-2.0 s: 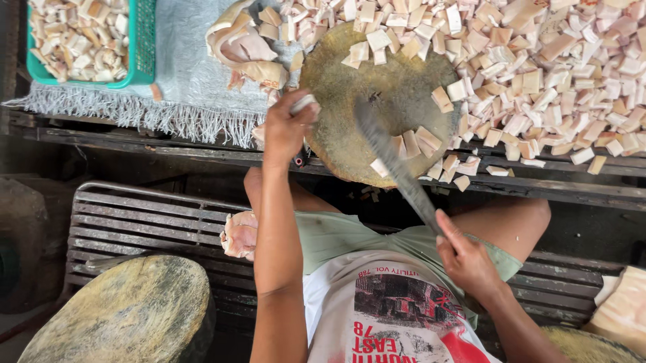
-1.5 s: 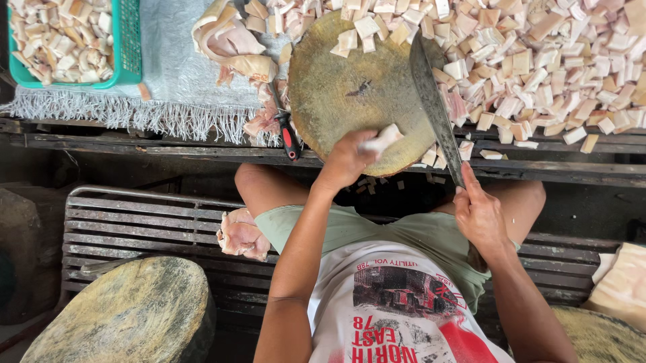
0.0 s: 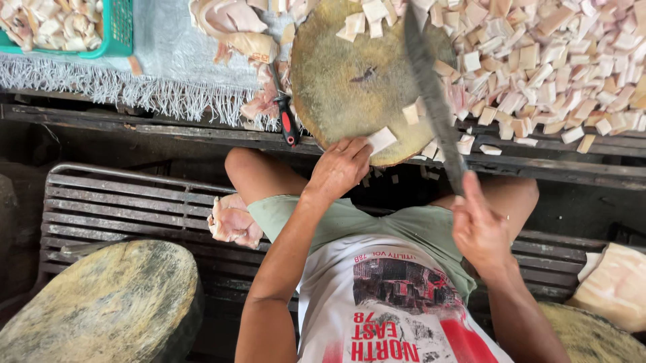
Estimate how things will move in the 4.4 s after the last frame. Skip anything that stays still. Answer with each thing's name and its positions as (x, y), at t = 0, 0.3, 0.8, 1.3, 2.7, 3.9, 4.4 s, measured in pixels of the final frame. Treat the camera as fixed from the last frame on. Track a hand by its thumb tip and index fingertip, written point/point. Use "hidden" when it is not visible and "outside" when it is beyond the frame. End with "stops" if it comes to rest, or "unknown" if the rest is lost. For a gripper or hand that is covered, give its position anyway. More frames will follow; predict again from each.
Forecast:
machete with wooden handle: (445, 136) (410, 147) (446, 123) (392, 166) outside (449, 118) (604, 94)
large pork skin slab: (232, 22) (232, 22) (232, 22) (232, 22) (207, 4) (454, 78) (453, 81)
left hand: (366, 160)/(369, 145) (368, 160)/(371, 146) (369, 156)/(368, 144) (355, 148)/(354, 141) (194, 5)/(191, 3) (380, 117)/(378, 107) (376, 118)/(374, 107)
right hand: (463, 208)/(473, 175) (437, 206)/(436, 179) (448, 202)/(464, 186) (436, 226)/(432, 199) (249, 34)/outside (462, 173)/(472, 143) (526, 189)/(573, 184)

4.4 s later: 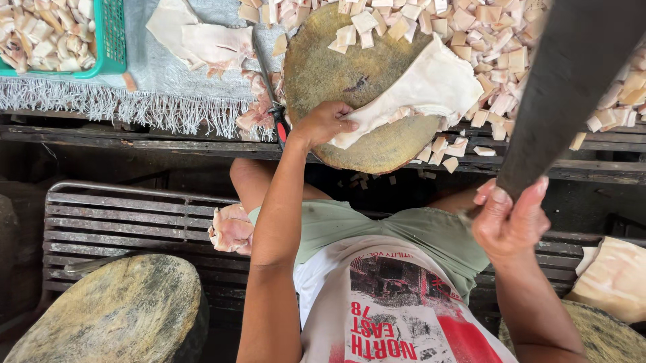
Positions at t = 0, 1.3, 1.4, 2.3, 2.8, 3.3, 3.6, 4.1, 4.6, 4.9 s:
machete with wooden handle: (560, 101) (421, 153) (425, 144) (436, 116) (426, 122) (410, 130) (394, 148) (410, 128) (445, 112) (383, 145)
large pork skin slab: (426, 91) (437, 80) stops
tapered pork skin piece: hidden (340, 155) (359, 150) (370, 147) (367, 147) (367, 149) (368, 147) (370, 148) (366, 151) (362, 156)
left hand: (357, 128)/(355, 117) (342, 152)/(344, 144) (350, 155)/(354, 148) (354, 151)/(345, 143) (355, 150)/(349, 144) (357, 150)/(351, 143) (357, 150)/(349, 142) (355, 147)/(350, 144) (355, 146)/(350, 144) (353, 150)/(346, 136)
right hand: (499, 192)/(538, 187) (459, 215)/(455, 185) (461, 209)/(457, 179) (458, 201)/(468, 180) (450, 199)/(459, 174) (442, 207)/(446, 177) (427, 210)/(420, 182) (432, 205)/(440, 192) (435, 210)/(442, 191) (423, 208)/(416, 179)

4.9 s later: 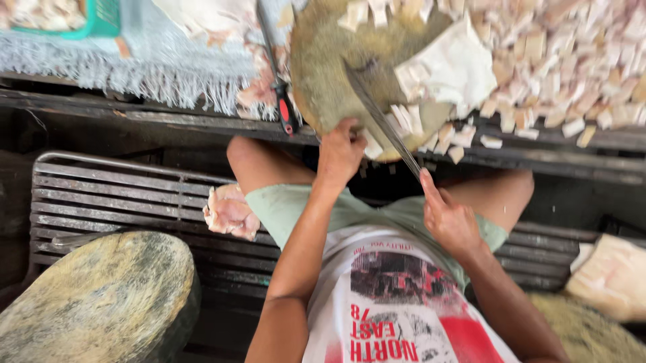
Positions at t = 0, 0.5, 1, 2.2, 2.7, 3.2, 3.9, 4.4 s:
machete with wooden handle: (393, 134) (416, 113) (406, 131) (396, 164) (552, 92) (449, 117) (500, 92) (452, 97)
large pork skin slab: (449, 68) (449, 68) (449, 68) outside outside outside (430, 94) (420, 93)
tapered pork skin piece: (369, 144) (381, 127) (381, 127) (381, 127) hidden hidden hidden hidden
left hand: (361, 137)/(355, 122) (365, 141)/(355, 124) (362, 124)/(357, 105) outside (458, 50)/(468, 22) (373, 25)/(353, 27) (372, 112)/(367, 87) (394, 87)/(384, 82)
right hand: (429, 202)/(425, 172) (444, 191)/(446, 158) (437, 207)/(441, 171) (441, 227)/(436, 192) (531, 165)/(557, 135) (454, 179)/(466, 149) (496, 168)/(512, 138) (457, 165)/(470, 133)

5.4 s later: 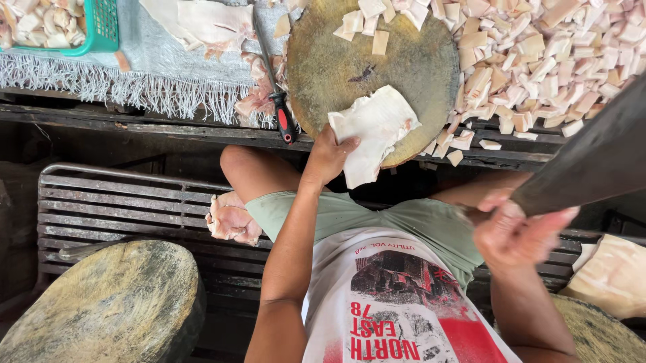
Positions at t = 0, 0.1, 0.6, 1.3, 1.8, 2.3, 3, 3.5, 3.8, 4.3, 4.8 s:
machete with wooden handle: (585, 161) (448, 116) (425, 130) (437, 128) (402, 118) (571, 149) (433, 104) (395, 115) (406, 137) (388, 111) (496, 94)
large pork skin slab: (373, 131) (374, 129) (371, 140) (364, 144) (378, 132) (384, 130) (380, 121) (372, 126) (380, 118) (385, 141) (387, 142)
pork skin strip: hidden hidden (397, 112) (438, 99) (425, 88) stops
left hand: (359, 137)/(352, 126) (359, 137)/(354, 126) (360, 145)/(352, 128) (358, 140)/(355, 124) (369, 132)/(359, 124) (374, 133)/(362, 121) (373, 123)/(353, 117) (362, 129)/(332, 109) (354, 123)/(324, 96) (384, 134)/(378, 123) (370, 133)/(365, 124)
right hand: (481, 199)/(506, 178) (445, 193)/(450, 170) (445, 199)/(449, 162) (460, 200)/(468, 169) (435, 196)/(435, 164) (466, 191)/(489, 168) (449, 183)/(460, 154) (434, 194)/(438, 164) (442, 187)/(444, 162) (415, 165)/(413, 129) (471, 186)/(488, 169)

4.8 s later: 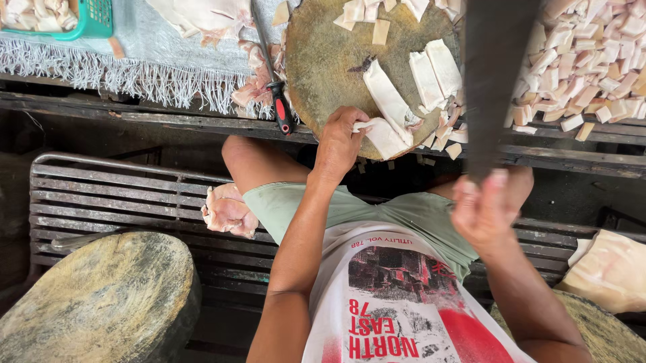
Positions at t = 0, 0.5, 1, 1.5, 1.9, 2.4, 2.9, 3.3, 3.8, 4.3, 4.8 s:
machete with wooden handle: (493, 91) (472, 111) (497, 122) (470, 116) (444, 117) (407, 129) (394, 132) (410, 144) (407, 140) (434, 138) (495, 127)
large pork skin slab: (384, 137) (321, 67) stops
long pork skin strip: (390, 99) (390, 99) (390, 99) (387, 86) (377, 88) (344, 133) (355, 129) (342, 140) (361, 139) (362, 96) (351, 112)
pork skin strip: (426, 80) (426, 80) (437, 92) (385, 75) (373, 70) stops
pork skin strip: (444, 68) (444, 68) (455, 81) (391, 69) (382, 67) stops
left hand: (367, 129)/(362, 119) (359, 95)/(373, 58) (398, 110)/(465, 61) (365, 88)/(371, 59) (364, 108)/(362, 69) (366, 120)/(351, 108) (369, 123)/(358, 114) (355, 126)/(347, 121) (373, 127)/(363, 118) (368, 107)/(361, 85) (429, 104)/(435, 87)
right hand: (467, 183)/(483, 165) (468, 184)/(487, 150) (476, 173)/(503, 147) (458, 172)/(479, 142) (443, 179)/(460, 146) (452, 202)/(447, 167) (459, 198)/(439, 162) (479, 214)/(457, 176) (470, 213)/(453, 176) (486, 199)/(480, 166) (493, 177)/(512, 142)

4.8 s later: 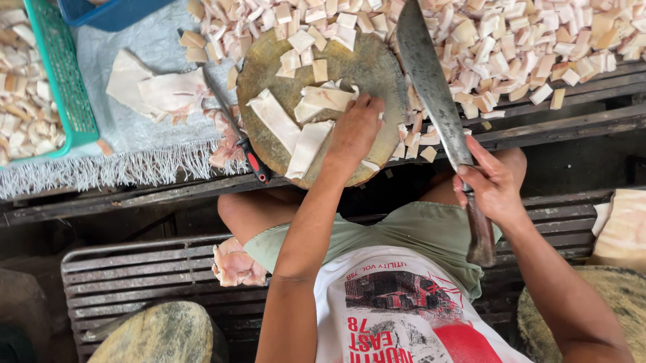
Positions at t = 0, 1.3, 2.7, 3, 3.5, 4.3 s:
machete with wooden handle: (448, 126) (317, 93) (487, 81) (491, 81) (431, 80) (427, 72)
left hand: (381, 122)/(382, 106) (266, 131)/(252, 126) (415, 123)/(424, 111) (414, 110)/(425, 100) (375, 156)/(380, 142) (313, 109)/(317, 95)
right hand: (462, 173)/(469, 135) (334, 135)/(336, 97) (481, 113)/(505, 76) (486, 113)/(508, 79) (433, 115)/(447, 77) (429, 117)/(440, 82)

